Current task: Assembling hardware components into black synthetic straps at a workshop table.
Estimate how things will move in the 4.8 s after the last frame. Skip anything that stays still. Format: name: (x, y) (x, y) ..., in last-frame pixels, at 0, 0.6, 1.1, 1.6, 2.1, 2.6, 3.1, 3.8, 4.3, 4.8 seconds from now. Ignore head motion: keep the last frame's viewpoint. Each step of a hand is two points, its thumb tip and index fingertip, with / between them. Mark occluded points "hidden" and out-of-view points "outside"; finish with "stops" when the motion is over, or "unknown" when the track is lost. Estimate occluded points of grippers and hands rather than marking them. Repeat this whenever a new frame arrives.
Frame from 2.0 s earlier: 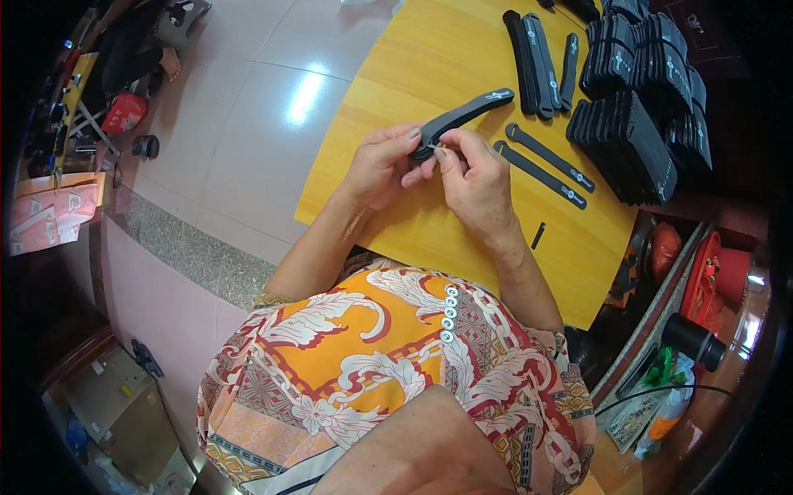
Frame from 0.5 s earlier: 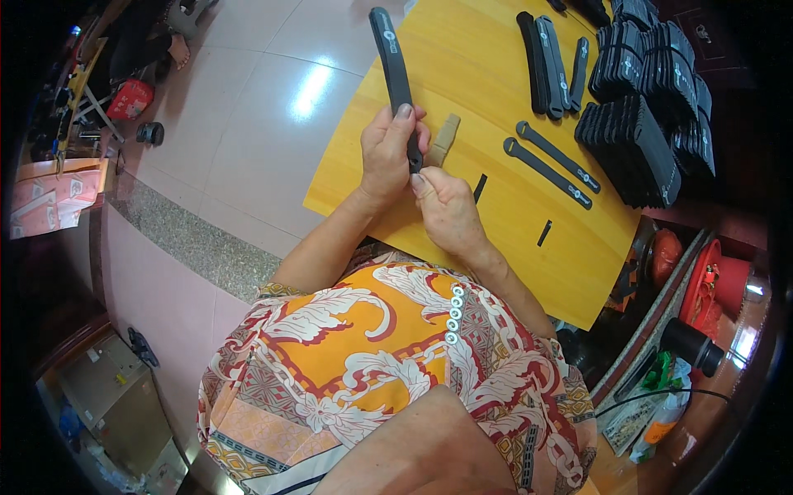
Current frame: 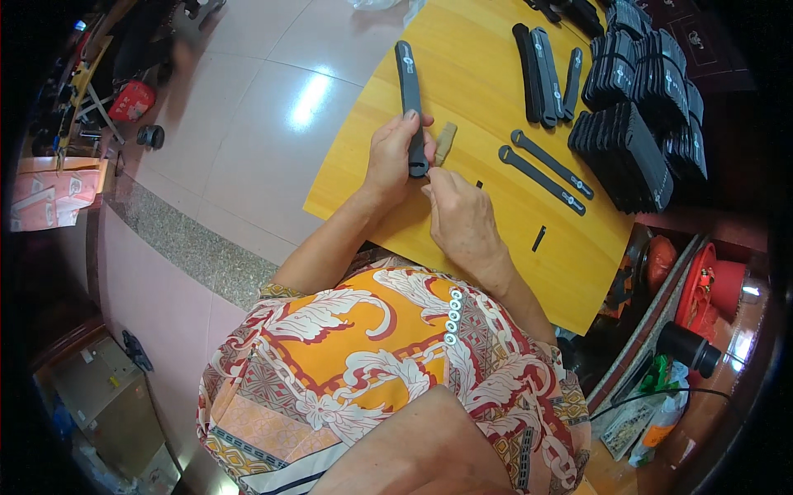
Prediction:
bunch of black straps: (410, 105) (431, 115) (425, 107) (438, 99) (439, 85) (489, 154) (413, 64) (430, 94) (447, 106) (455, 109)
black strap with white logo: hidden hidden hidden hidden hidden (550, 135) (554, 170) (556, 198) stops
small metal pick: (425, 178) (417, 157) (405, 142) (418, 107) hidden hidden hidden hidden hidden (451, 156)
left hand: (411, 111)/(428, 123) (420, 112)/(436, 136) (414, 154)/(407, 114) (407, 134)/(395, 100) (398, 127)/(407, 99) (427, 175)/(451, 155) (342, 127)/(364, 106) (404, 133)/(421, 118) (425, 145)/(444, 128) (433, 152)/(449, 132)
right hand: (429, 190)/(433, 182) (432, 163)/(427, 150) (421, 147)/(422, 143) (424, 121)/(435, 117) (421, 142)/(440, 111) (586, 124)/(585, 122) (665, 284)/(667, 281) (512, 179)/(519, 181) (471, 171)/(471, 164) (461, 165)/(463, 158)

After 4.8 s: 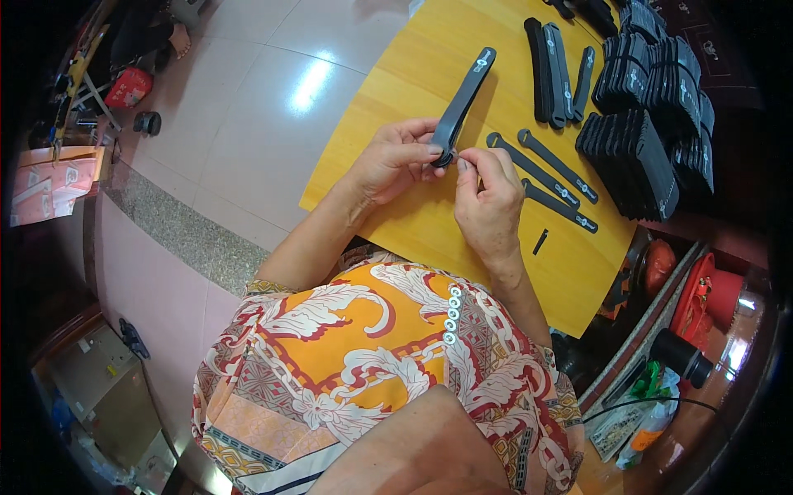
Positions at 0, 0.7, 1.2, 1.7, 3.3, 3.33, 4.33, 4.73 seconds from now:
bunch of black straps: (461, 105) (475, 122) (480, 117) (486, 125) (469, 129) (468, 128) (451, 98) (459, 103)
small metal pick: (455, 153) (453, 163) (445, 167) hidden (442, 177) (443, 178) hidden hidden
left hand: (436, 149)/(454, 128) (446, 160)/(463, 147) (442, 157)/(456, 135) (443, 156)/(455, 139) (447, 134)/(456, 147) (450, 129)/(458, 144) (450, 110)/(456, 121) (444, 120)/(457, 116)
right hand: (465, 164)/(467, 156) (463, 174)/(469, 180) (452, 173)/(460, 179) (444, 174)/(448, 180) (453, 180)/(459, 184) (453, 183)/(460, 186) (458, 183)/(456, 165) (457, 155)/(459, 126)

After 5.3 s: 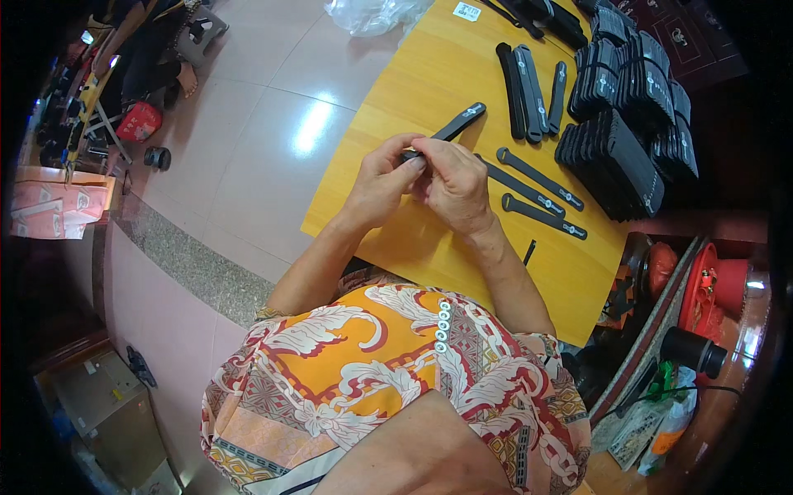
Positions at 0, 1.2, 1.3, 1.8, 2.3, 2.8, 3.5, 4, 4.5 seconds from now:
bunch of black straps: (446, 132) (428, 133) (444, 134) (474, 177) (419, 137) (420, 137) (440, 144) (441, 146) (437, 139)
black strap with white logo: hidden (442, 126) (441, 140) (560, 175) (590, 219) (600, 234) stops
left hand: (422, 160)/(428, 140) (417, 157)/(420, 120) (417, 156)/(426, 128) (452, 183)/(471, 166) (368, 160)/(387, 149) (381, 153)/(400, 143) (403, 146)/(432, 152) (411, 148)/(432, 151) (418, 156)/(428, 149)
right hand: (418, 168)/(420, 144) (460, 108)/(451, 96) (444, 127)/(434, 116) (506, 148)/(508, 149) (668, 278)/(665, 277) (588, 215)/(590, 216) (430, 202)/(429, 189) (434, 200)/(432, 191) (437, 203)/(430, 188)

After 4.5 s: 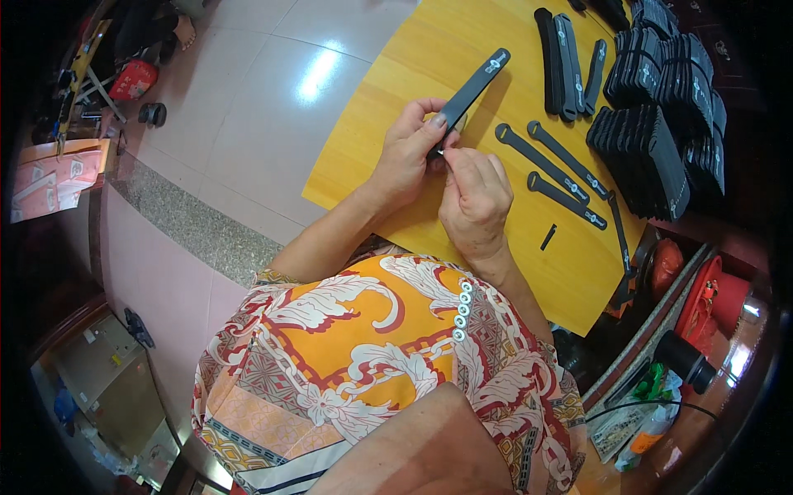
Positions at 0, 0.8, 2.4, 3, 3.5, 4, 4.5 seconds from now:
bunch of black straps: (463, 100) (462, 104) (456, 100) (426, 87) (447, 99) (449, 89) (451, 90)
left hand: (441, 116)/(450, 110) (435, 114)/(449, 111) (449, 114)/(465, 126) (436, 110)/(448, 117) (438, 116)/(448, 121) (434, 141)/(440, 106) (436, 140)/(433, 87)
right hand: (456, 169)/(452, 152) (448, 163)/(455, 157) (446, 173)/(453, 158) (433, 175)/(442, 160) (458, 165)/(456, 145) (453, 149)/(448, 136) (440, 145)/(445, 120)

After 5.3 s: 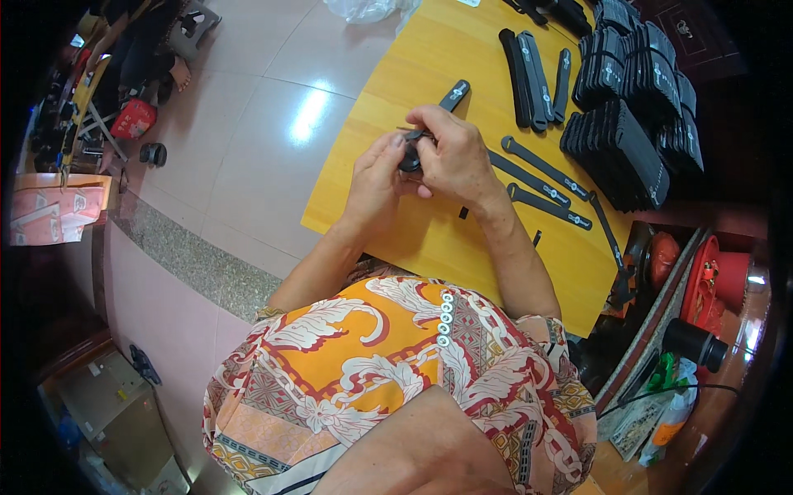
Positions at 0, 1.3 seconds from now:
bunch of black straps: (435, 120) (403, 107)
left hand: (403, 139)/(419, 131) (381, 131)/(389, 134)

